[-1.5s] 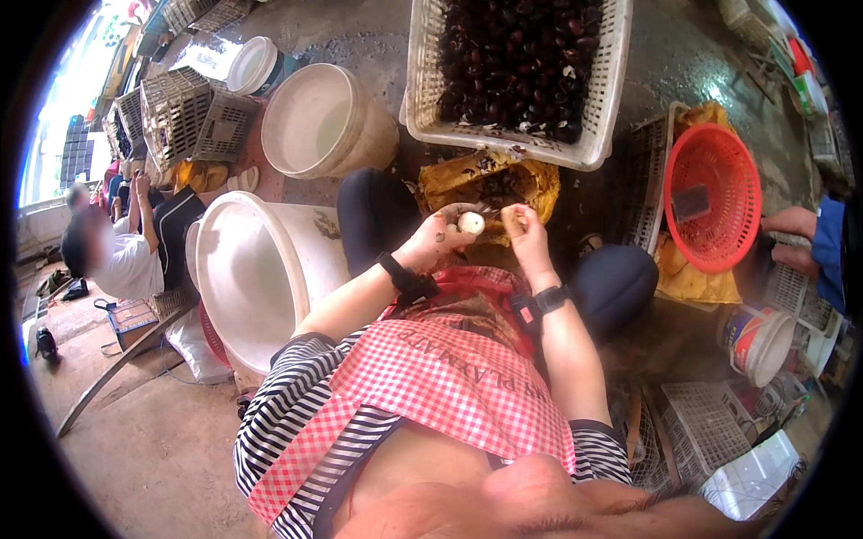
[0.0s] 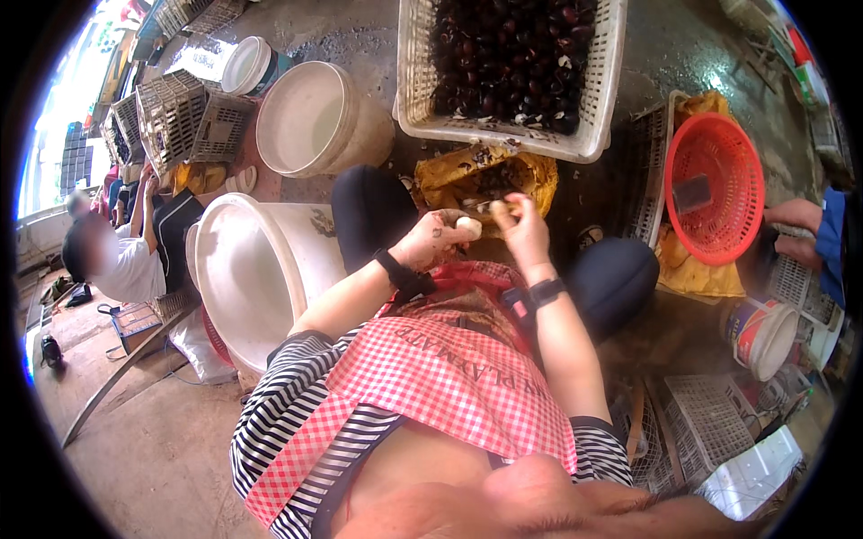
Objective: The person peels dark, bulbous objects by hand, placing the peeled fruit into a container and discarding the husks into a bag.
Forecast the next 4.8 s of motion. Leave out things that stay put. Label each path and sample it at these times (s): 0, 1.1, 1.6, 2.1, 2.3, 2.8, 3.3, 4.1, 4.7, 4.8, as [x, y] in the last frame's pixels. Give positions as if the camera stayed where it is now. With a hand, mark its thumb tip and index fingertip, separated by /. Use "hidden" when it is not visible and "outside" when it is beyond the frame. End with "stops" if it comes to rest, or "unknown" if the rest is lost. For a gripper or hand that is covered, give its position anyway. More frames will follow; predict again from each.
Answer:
left hand: [475, 236]/[476, 229] [458, 214]/[468, 200] [463, 223]/[473, 206] [463, 223]/[470, 211] [460, 225]/[471, 213] [462, 228]/[471, 211] [465, 226]/[473, 210] [466, 229]/[470, 214] [463, 230]/[468, 210] [464, 228]/[469, 207]
right hand: [496, 207]/[511, 204] [474, 224]/[492, 204] [504, 205]/[515, 208] [483, 217]/[499, 205] [489, 216]/[502, 211] [489, 212]/[505, 204] [487, 218]/[499, 209] [494, 211]/[508, 205] [507, 201]/[517, 207] [506, 202]/[513, 207]

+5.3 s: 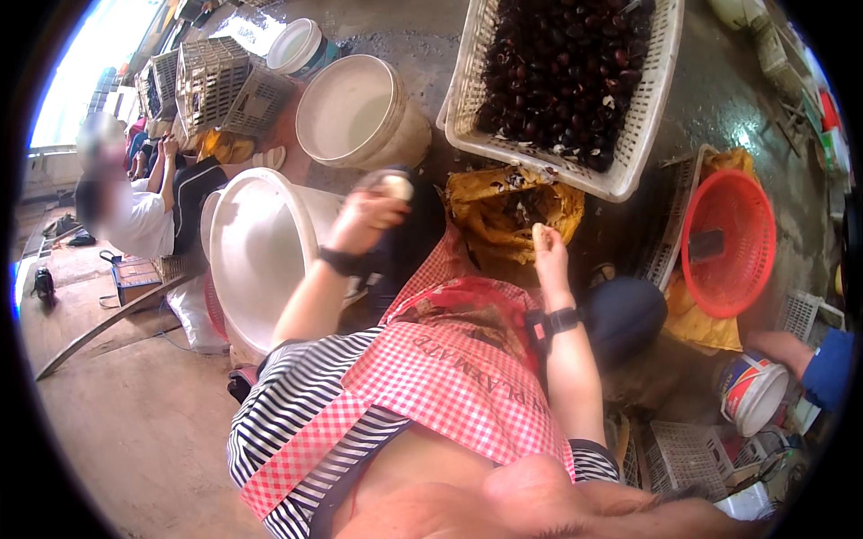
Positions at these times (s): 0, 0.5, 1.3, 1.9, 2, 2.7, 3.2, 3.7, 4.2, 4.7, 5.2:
water chestnut: hidden hidden hidden [507, 232] [503, 233] [492, 234] [490, 238] [503, 236] [498, 239] [493, 235] [491, 235]
small peeling knife: hidden hidden hidden [531, 228] [527, 233] [514, 230] [500, 232] [507, 242] [505, 241] [508, 237] [502, 234]
left hand: [394, 204]/[397, 188] [309, 202]/[311, 186] [521, 133]/[526, 132] [502, 247]/[518, 223] [503, 251]/[516, 226] [502, 252]/[501, 229] [501, 255]/[502, 234] [499, 242]/[498, 251] [498, 256]/[506, 224] stops
right hand: [537, 227]/[538, 234] [528, 228]/[525, 242] [525, 221]/[513, 243] [545, 227]/[533, 235] [539, 230]/[531, 238] [521, 232]/[530, 233] [516, 233]/[530, 229] [511, 238]/[502, 232] [512, 236]/[503, 239] [506, 243]/[513, 238] [503, 240]/[516, 231]

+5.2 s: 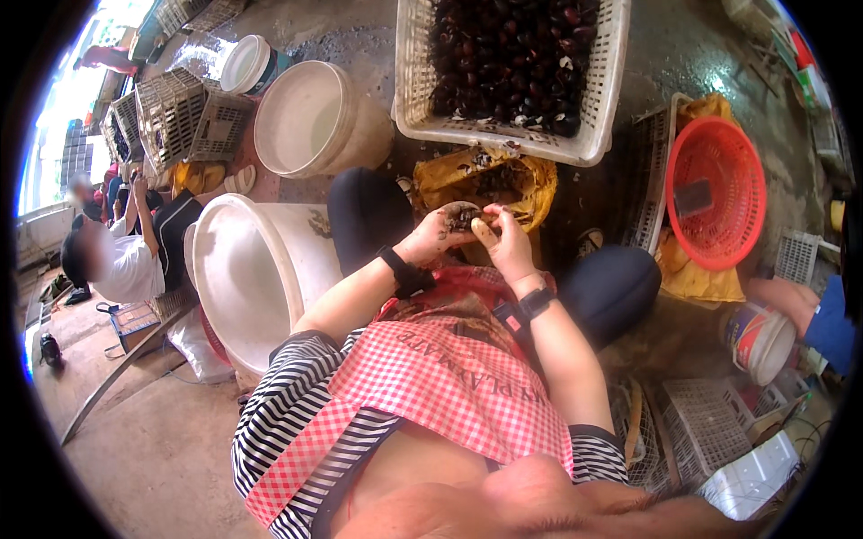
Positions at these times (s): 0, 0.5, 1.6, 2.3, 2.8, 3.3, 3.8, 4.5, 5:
left hand: [478, 235]/[481, 210] [476, 245]/[479, 224] [471, 245]/[472, 224] [458, 228]/[466, 217] [465, 224]/[470, 213] [464, 223]/[474, 210] [467, 224]/[478, 216] [477, 229]/[476, 229] [457, 213]/[468, 208]
right hand: [477, 223]/[491, 211] [497, 212]/[516, 208] [496, 211]/[509, 209] [487, 214]/[502, 209] [485, 218]/[496, 211] [493, 213]/[506, 207] [495, 213]/[505, 208] [497, 212]/[507, 215] [495, 213]/[498, 212]

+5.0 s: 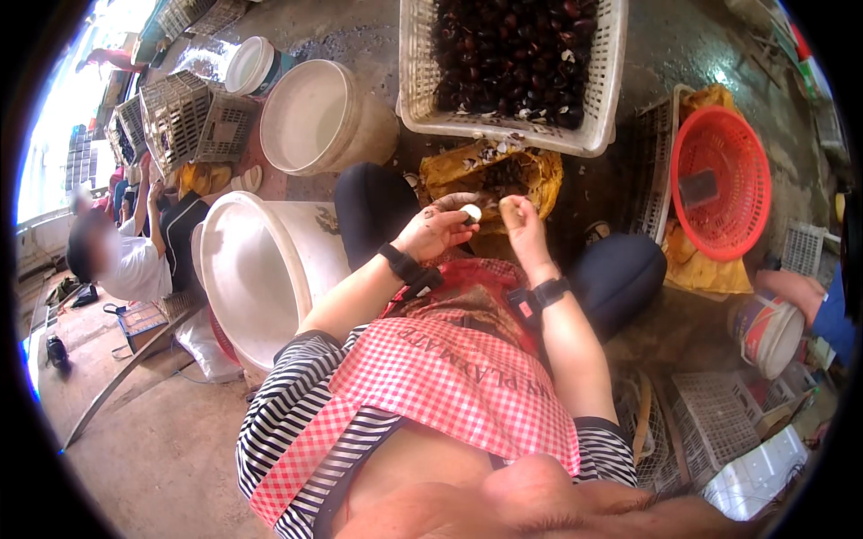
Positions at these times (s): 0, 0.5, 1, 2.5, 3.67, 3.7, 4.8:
left hand: [461, 206]/[473, 201] [463, 216]/[473, 207] [464, 220]/[474, 207] [464, 218]/[472, 209] [469, 214]/[475, 213] [470, 215]/[476, 214] [494, 226]/[497, 223]
right hand: [500, 206]/[503, 205] [499, 207]/[509, 205] [485, 215]/[498, 204] [494, 210]/[505, 208] [516, 254]/[520, 255] [516, 253]/[520, 255] [528, 251]/[534, 252]

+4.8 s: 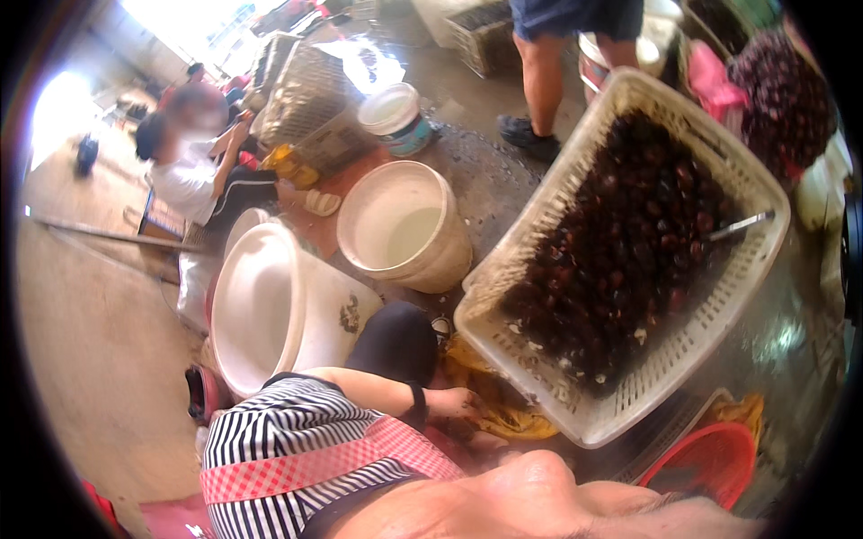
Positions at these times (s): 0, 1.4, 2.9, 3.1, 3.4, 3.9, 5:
small peeling knife: hidden hidden [468, 417] [489, 415] hidden hidden hidden
left hand: [477, 420]/[482, 418] [450, 448]/[453, 440] [453, 408]/[464, 406] [457, 411]/[467, 409] [460, 420]/[468, 416] [467, 410]/[472, 412] [450, 405]/[462, 401]
right hand: [495, 441]/[500, 443] [593, 448]/[600, 444] [473, 426]/[482, 422] [496, 419]/[503, 419] [507, 412]/[514, 409] [489, 413]/[499, 408] [513, 414]/[516, 411]

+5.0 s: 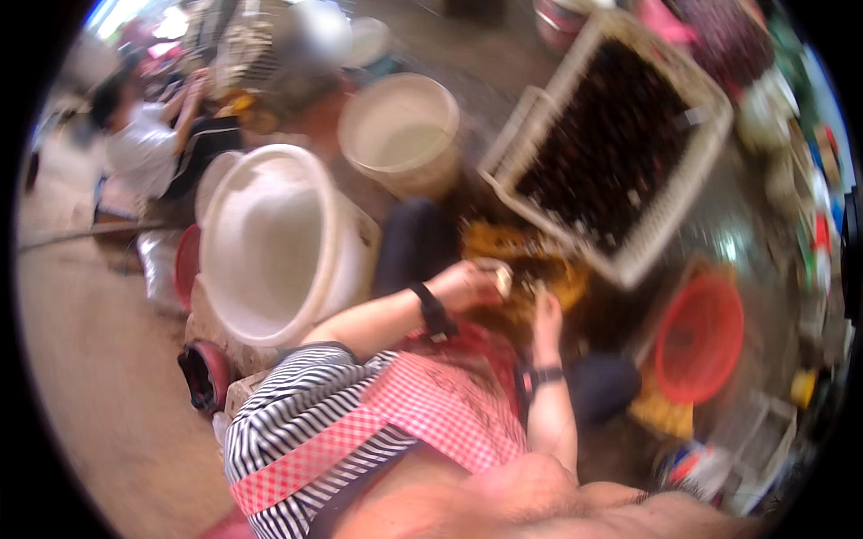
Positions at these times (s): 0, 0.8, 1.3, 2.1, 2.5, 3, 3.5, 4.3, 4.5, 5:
water chestnut: [502, 280] [507, 292] [501, 289] [496, 267] [403, 132] hidden hidden hidden hidden hidden
small peeling knife: hidden [516, 292] [525, 293] [529, 287] [526, 286] [527, 295] [530, 296] [528, 287] [524, 291] [541, 298]
left hand: [501, 285]/[509, 280] [502, 290]/[509, 284] [497, 288]/[505, 283] [490, 265]/[497, 258] [402, 137]/[400, 129] [519, 295]/[521, 285] [517, 287]/[511, 280] [530, 276]/[525, 280] [521, 281]/[514, 284] [522, 270]/[510, 268]
right hand: [542, 297]/[540, 297] [519, 297]/[530, 292] [533, 294]/[539, 293] [536, 293]/[534, 295] [532, 293]/[531, 295] [522, 304]/[536, 295] [538, 303]/[545, 305] stops

